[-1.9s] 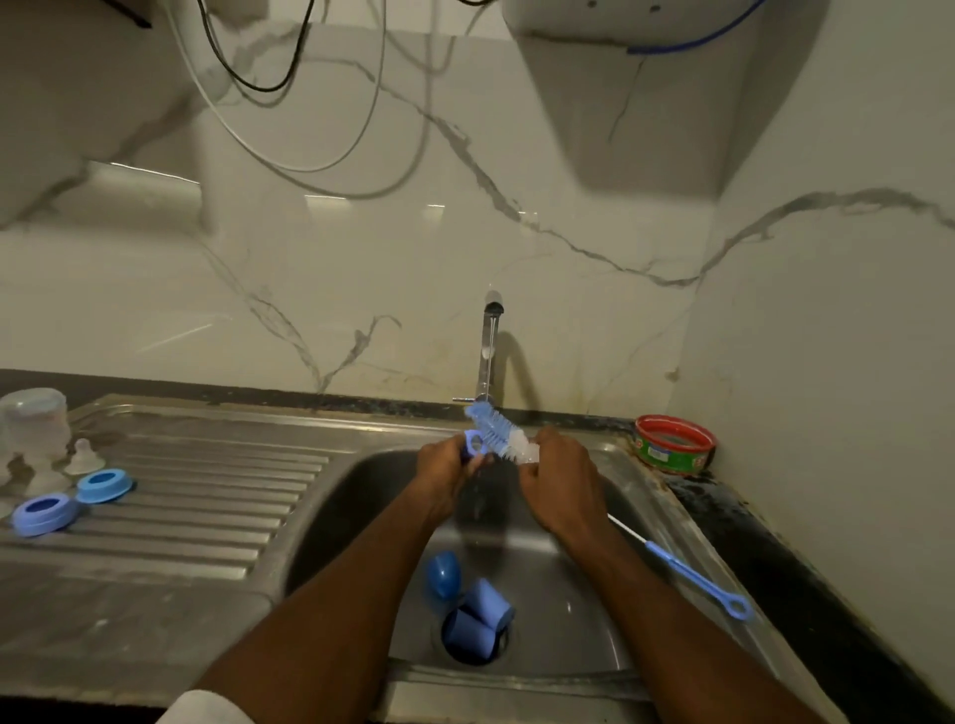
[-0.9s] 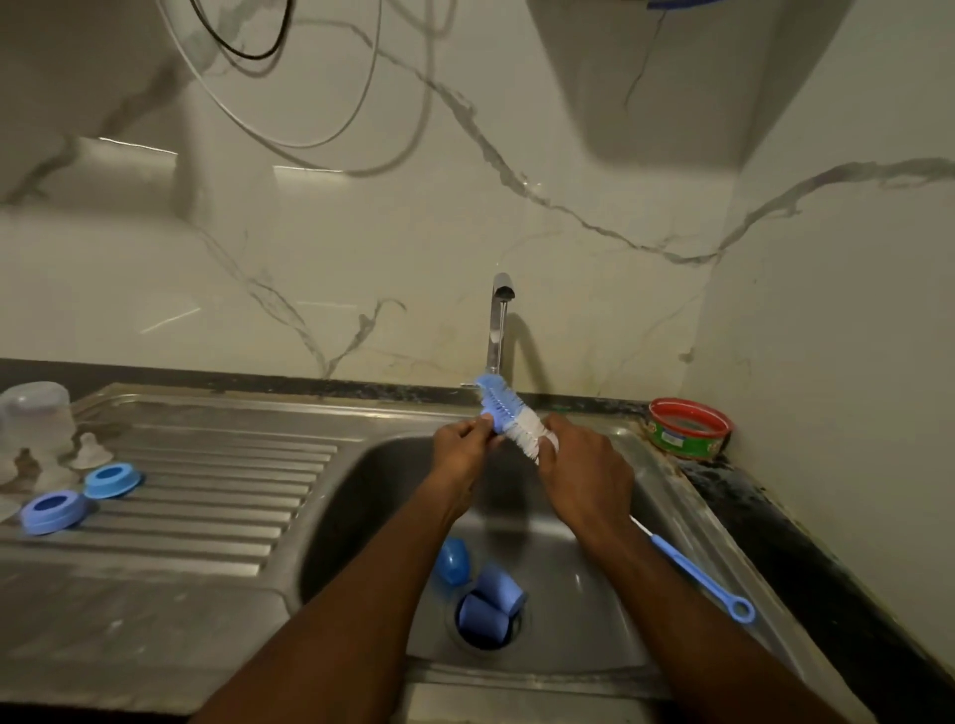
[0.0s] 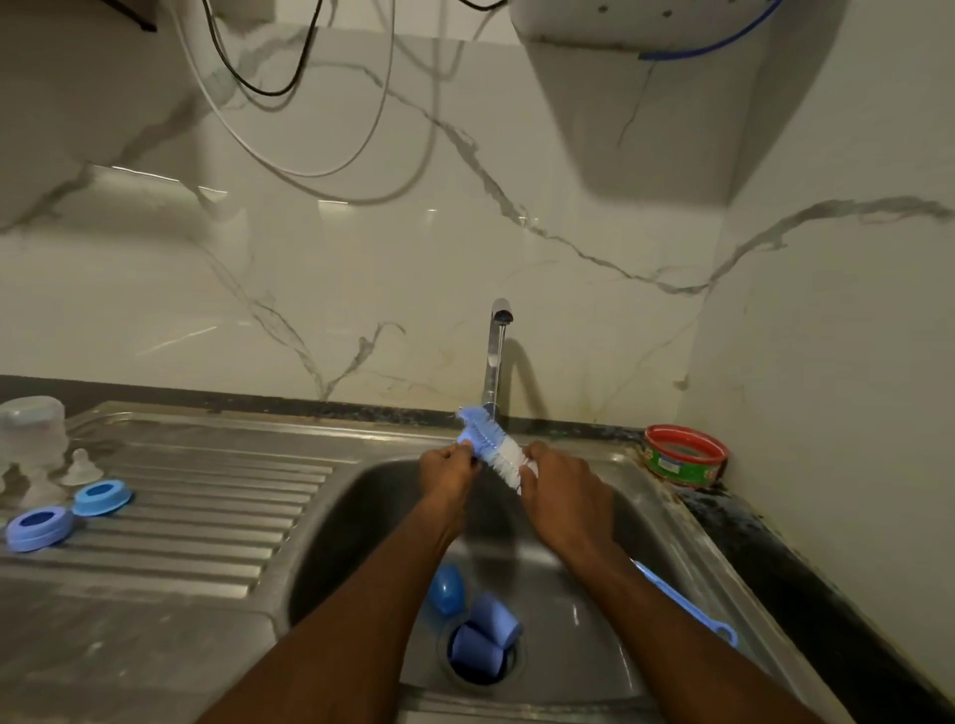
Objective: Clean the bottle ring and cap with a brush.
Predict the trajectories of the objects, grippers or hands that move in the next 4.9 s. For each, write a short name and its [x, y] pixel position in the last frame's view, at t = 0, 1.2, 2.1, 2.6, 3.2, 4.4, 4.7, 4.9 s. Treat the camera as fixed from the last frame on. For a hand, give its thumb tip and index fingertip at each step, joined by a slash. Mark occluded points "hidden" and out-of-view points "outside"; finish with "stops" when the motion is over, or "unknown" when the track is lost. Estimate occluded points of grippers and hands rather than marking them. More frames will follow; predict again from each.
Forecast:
blue and white bottle brush: [503, 452] [521, 426] [515, 434] [501, 436] [509, 440] stops
small periwinkle bottle ring: [467, 440] [514, 451] [496, 446] [487, 443] [492, 436] [469, 426] [513, 464] [484, 437]
left hand: [473, 448]/[484, 451] [510, 445]/[519, 446] [503, 446]/[503, 443] [485, 445]/[487, 441] [487, 441]/[488, 444] [462, 435]/[480, 430] [502, 461]/[516, 464] [477, 439]/[492, 438]
right hand: [522, 465]/[528, 450] [539, 451]/[552, 427] [529, 458]/[540, 435] [524, 453]/[526, 437] [529, 456]/[531, 441] [529, 448]/[538, 434] stops

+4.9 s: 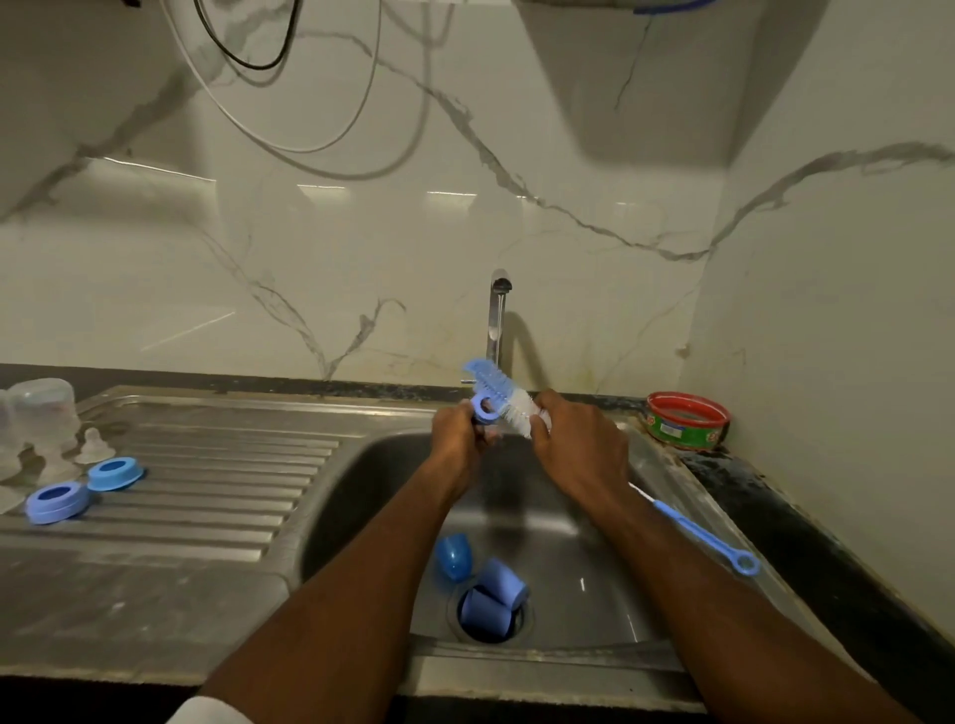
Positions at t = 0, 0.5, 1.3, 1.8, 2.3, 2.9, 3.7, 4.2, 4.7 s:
blue and white bottle brush: [516, 405] [513, 391] [525, 398] [553, 424] [537, 429] [537, 425] [532, 437] [531, 445] [538, 425]
small periwinkle bottle ring: [486, 406] [511, 412] [524, 430] [497, 412] [486, 416] [486, 417] stops
left hand: [479, 409]/[495, 407] [507, 403]/[512, 407] [513, 417]/[524, 420] [510, 417]/[492, 404] [478, 395]/[483, 401] [478, 398]/[489, 413] [477, 398]/[487, 413] [471, 398]/[481, 413] [479, 404]/[489, 417]
right hand: [534, 415]/[540, 401] [530, 411]/[535, 404] [544, 410]/[553, 397] [579, 426]/[582, 421] [525, 440]/[556, 423] [546, 430]/[560, 422] [544, 438]/[564, 444] [535, 438]/[533, 433] [548, 422]/[551, 406]

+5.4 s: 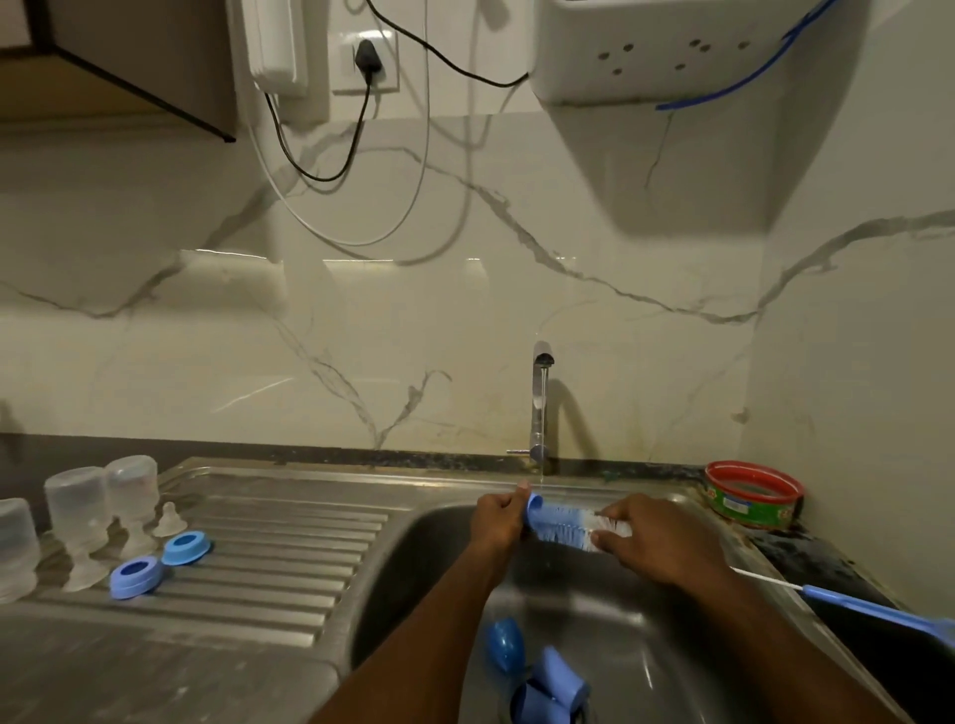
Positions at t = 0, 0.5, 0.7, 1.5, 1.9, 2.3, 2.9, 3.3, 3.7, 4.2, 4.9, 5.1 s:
blue and white bottle brush: [579, 528] [586, 498] [585, 518] [584, 526] [585, 528] [578, 520] [591, 511] [590, 504] [593, 496] [582, 507] [581, 567] [569, 513]
small periwinkle bottle ring: [533, 511] [533, 497] [539, 497] [537, 504] [534, 505] [531, 500] [530, 501] [530, 497] [531, 486] [530, 497] [522, 566] [502, 511]
left hand: [526, 485]/[534, 502] [524, 477]/[538, 490] [529, 478]/[538, 488] [531, 481]/[540, 492] [530, 485]/[536, 492] [520, 469]/[534, 494] [548, 515]/[534, 494] [543, 493]/[531, 489] [539, 490]/[548, 488] [527, 474]/[547, 499] [532, 579]/[516, 563] [515, 524]/[495, 519]
right hand: [591, 529]/[600, 516] [599, 499]/[608, 488] [592, 518]/[605, 508] [593, 529]/[608, 520] [598, 530]/[612, 531] [589, 517]/[602, 510] [603, 506]/[617, 502] [601, 506]/[610, 506] [607, 497]/[621, 492] [595, 504]/[612, 505] [610, 561]/[618, 546] [593, 530]/[610, 523]

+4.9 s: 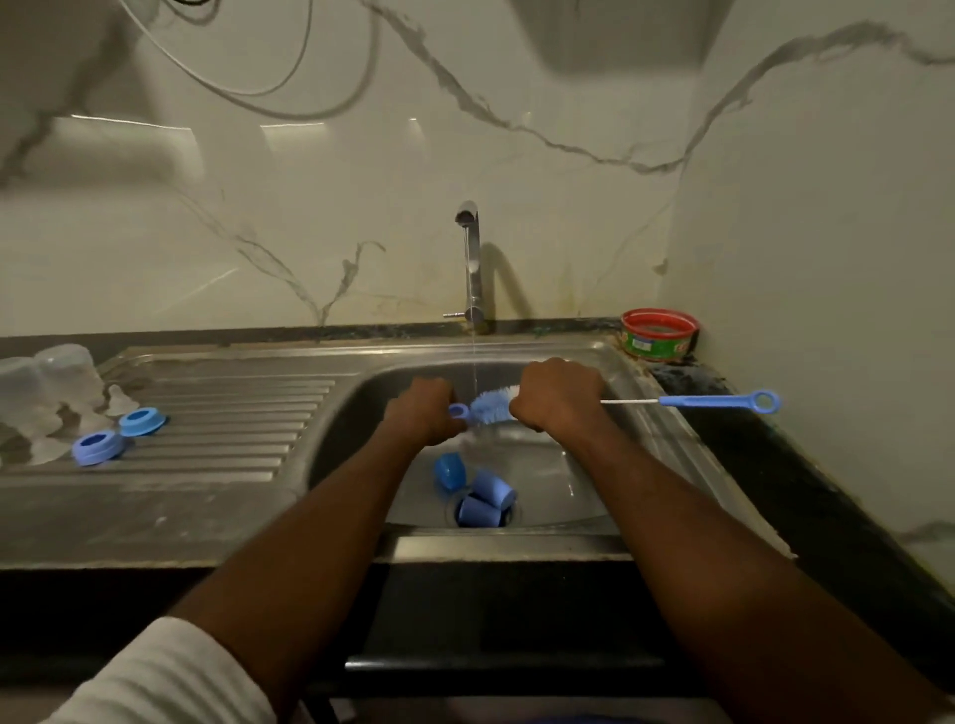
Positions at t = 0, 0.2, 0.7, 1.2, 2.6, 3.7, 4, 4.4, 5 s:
blue and white bottle brush: [503, 403] [491, 360] [481, 380] [239, 349] [439, 366] [515, 406] [522, 396] [522, 386] [510, 384]
small periwinkle bottle ring: [458, 411] [436, 365] [436, 397] [203, 378] [177, 395] stops
periwinkle bottle cap: [494, 490] [494, 490] [494, 490] [494, 490] [494, 490] [493, 491] [482, 423] [475, 371] [468, 374]
left hand: [466, 419]/[453, 409] [448, 375]/[430, 374] [434, 403]/[427, 411] [207, 378]/[194, 380] [403, 397]/[401, 393] [495, 466]/[474, 447] [481, 411]/[473, 409] [487, 382]/[471, 361] [474, 375]/[464, 353]
right hand: [526, 395]/[535, 384] [512, 371]/[528, 365] [491, 380]/[504, 380] [230, 350]/[272, 354] [448, 371]/[464, 365] [539, 426]/[539, 423] [541, 418]/[545, 405] [536, 390]/[545, 380] [525, 392]/[537, 376]

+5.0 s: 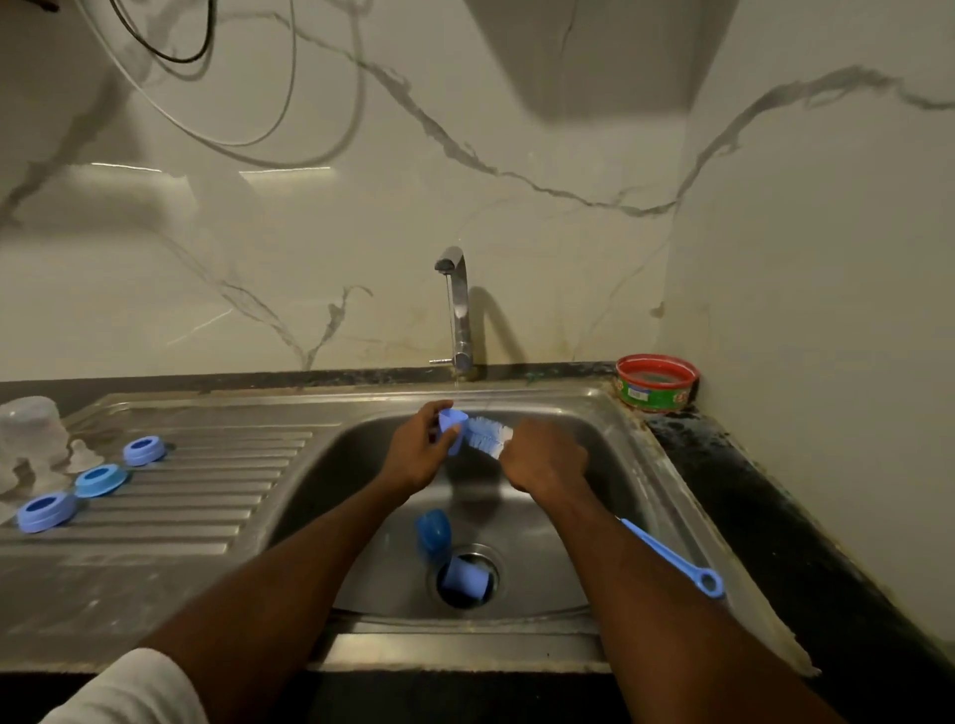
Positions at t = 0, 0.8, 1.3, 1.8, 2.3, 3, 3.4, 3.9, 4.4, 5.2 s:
blue and white bottle brush: [495, 439] [504, 424] [495, 422] [497, 419] [503, 410] [502, 406] [498, 396] [491, 396] [473, 388] [470, 393]
periwinkle bottle cap: [451, 427] [467, 427] [444, 419] [448, 423] [461, 424] [455, 407] [453, 405] [448, 395] [425, 392] [438, 400]
left hand: [458, 427]/[449, 403] [473, 435]/[456, 440] [464, 424]/[439, 396] [458, 421]/[450, 411] [459, 421]/[458, 423] [478, 428]/[469, 408] [475, 427]/[461, 407] [463, 408]/[456, 403] [420, 369]/[448, 391] [444, 367]/[471, 390]
right hand: [511, 449]/[524, 429] [515, 432]/[531, 424] [506, 428]/[523, 418] [503, 424]/[524, 411] [509, 420]/[527, 403] [505, 413]/[527, 384] [504, 407]/[524, 385] [503, 418]/[519, 396] [487, 394]/[493, 382] [482, 394]/[490, 381]

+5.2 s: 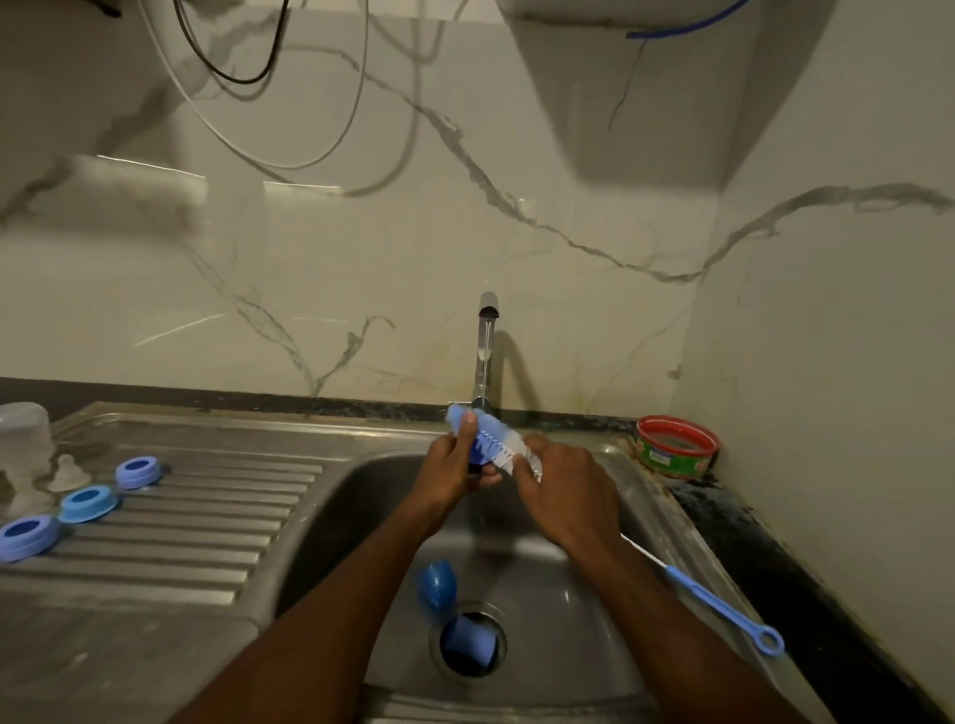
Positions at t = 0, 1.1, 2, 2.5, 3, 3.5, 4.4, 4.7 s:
blue and white bottle brush: [504, 446] [511, 437] [497, 457] [508, 444] [502, 463] [493, 466] [517, 453] [528, 442]
periwinkle bottle cap: [477, 452] [472, 448] [462, 455] [471, 457] [468, 470] [471, 466] [477, 458] [492, 456]
left hand: [478, 416]/[498, 440] [477, 449]/[473, 449] [470, 452]/[459, 454] [482, 445]/[476, 453] [463, 458]/[456, 450] [482, 451]/[468, 452] [490, 461]/[481, 452] [501, 462]/[502, 447]
right hand: [519, 448]/[524, 435] [525, 447]/[532, 433] [507, 460]/[513, 445] [519, 450]/[528, 433] [509, 467]/[517, 456] [499, 467]/[510, 455] [522, 458]/[536, 447] [537, 445]/[552, 446]

